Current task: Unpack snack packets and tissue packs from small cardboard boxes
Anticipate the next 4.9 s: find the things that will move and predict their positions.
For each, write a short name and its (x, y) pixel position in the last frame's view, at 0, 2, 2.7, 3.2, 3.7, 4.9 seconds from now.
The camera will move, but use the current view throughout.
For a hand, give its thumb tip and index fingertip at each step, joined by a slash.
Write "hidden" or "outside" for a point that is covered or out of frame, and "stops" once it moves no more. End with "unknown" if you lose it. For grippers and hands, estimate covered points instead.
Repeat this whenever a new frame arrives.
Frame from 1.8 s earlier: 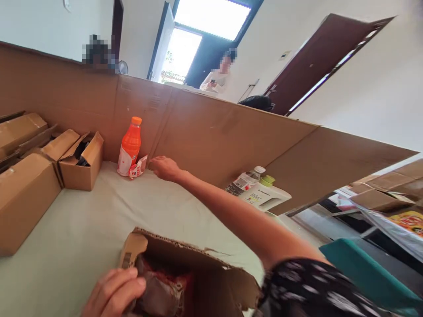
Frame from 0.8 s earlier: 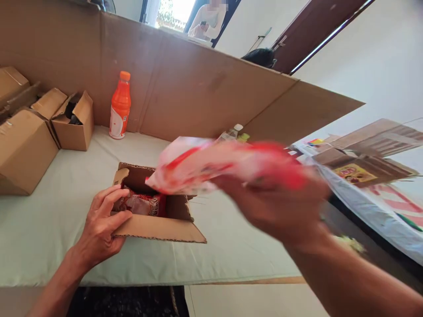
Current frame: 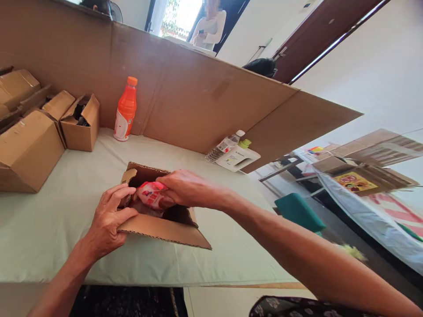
cardboard box with torn flaps: (161, 209) (154, 202) (166, 209) (182, 218) (166, 216) (72, 173)
red and white snack packet: (152, 194) (161, 186) (146, 198) (177, 214) hidden hidden
left hand: (122, 217)/(139, 217) (159, 203)/(157, 194) unknown
right hand: (167, 194)/(168, 197) (167, 187)/(166, 185) (151, 199)/(150, 202) (224, 208)/(206, 202) (220, 228)/(197, 213) (98, 169)/(96, 152)

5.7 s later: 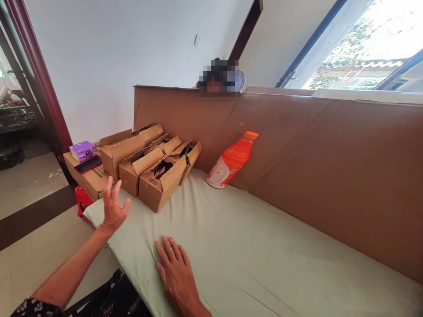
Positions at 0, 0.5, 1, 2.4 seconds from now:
smartphone in red case: (89, 164) (91, 163) (92, 170) (174, 238)
left hand: (127, 198)/(121, 182) (89, 168)/(84, 161) (90, 176)/(86, 173) (163, 232)/(165, 234)
right hand: (161, 263)/(155, 245) (162, 285)/(153, 263) unknown

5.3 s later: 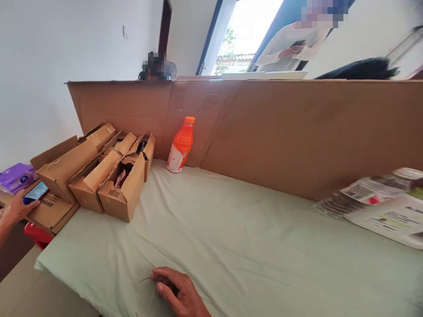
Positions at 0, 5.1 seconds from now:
cardboard box with torn flaps: (122, 188) outside
left hand: (44, 192)/(32, 194) (189, 240)/(190, 223)
right hand: (158, 285)/(151, 276) outside

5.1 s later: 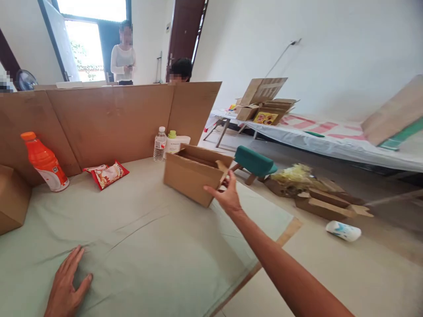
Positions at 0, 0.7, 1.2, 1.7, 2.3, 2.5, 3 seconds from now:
small open cardboard box: (12, 198) (12, 198) outside (40, 299) (70, 294) (55, 304) (52, 292)
bunch of white and brown snack sachets: hidden hidden hidden (33, 300) outside outside (73, 201)
left hand: (87, 269)/(86, 248) (1, 244)/outside outside outside outside/(3, 286) outside outside

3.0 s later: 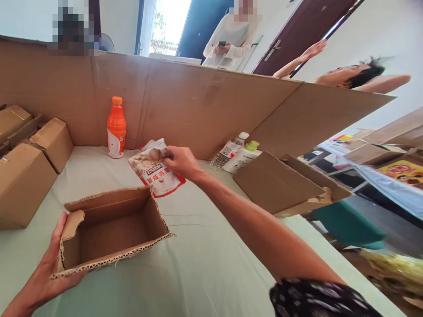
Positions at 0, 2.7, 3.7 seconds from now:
small open cardboard box: (112, 231) (301, 274) (301, 274)
long cardboard box: (23, 187) (125, 258) (121, 250)
bunch of white and brown snack sachets: (156, 167) (136, 160) (136, 160)
bunch of red and silver snack packets: hidden (123, 250) (134, 215)
left hand: (85, 258)/(64, 216) (94, 295)/(78, 219) (91, 277)/(71, 221)
right hand: (168, 157)/(166, 157) (141, 271)/(127, 265) (167, 200)/(160, 205)

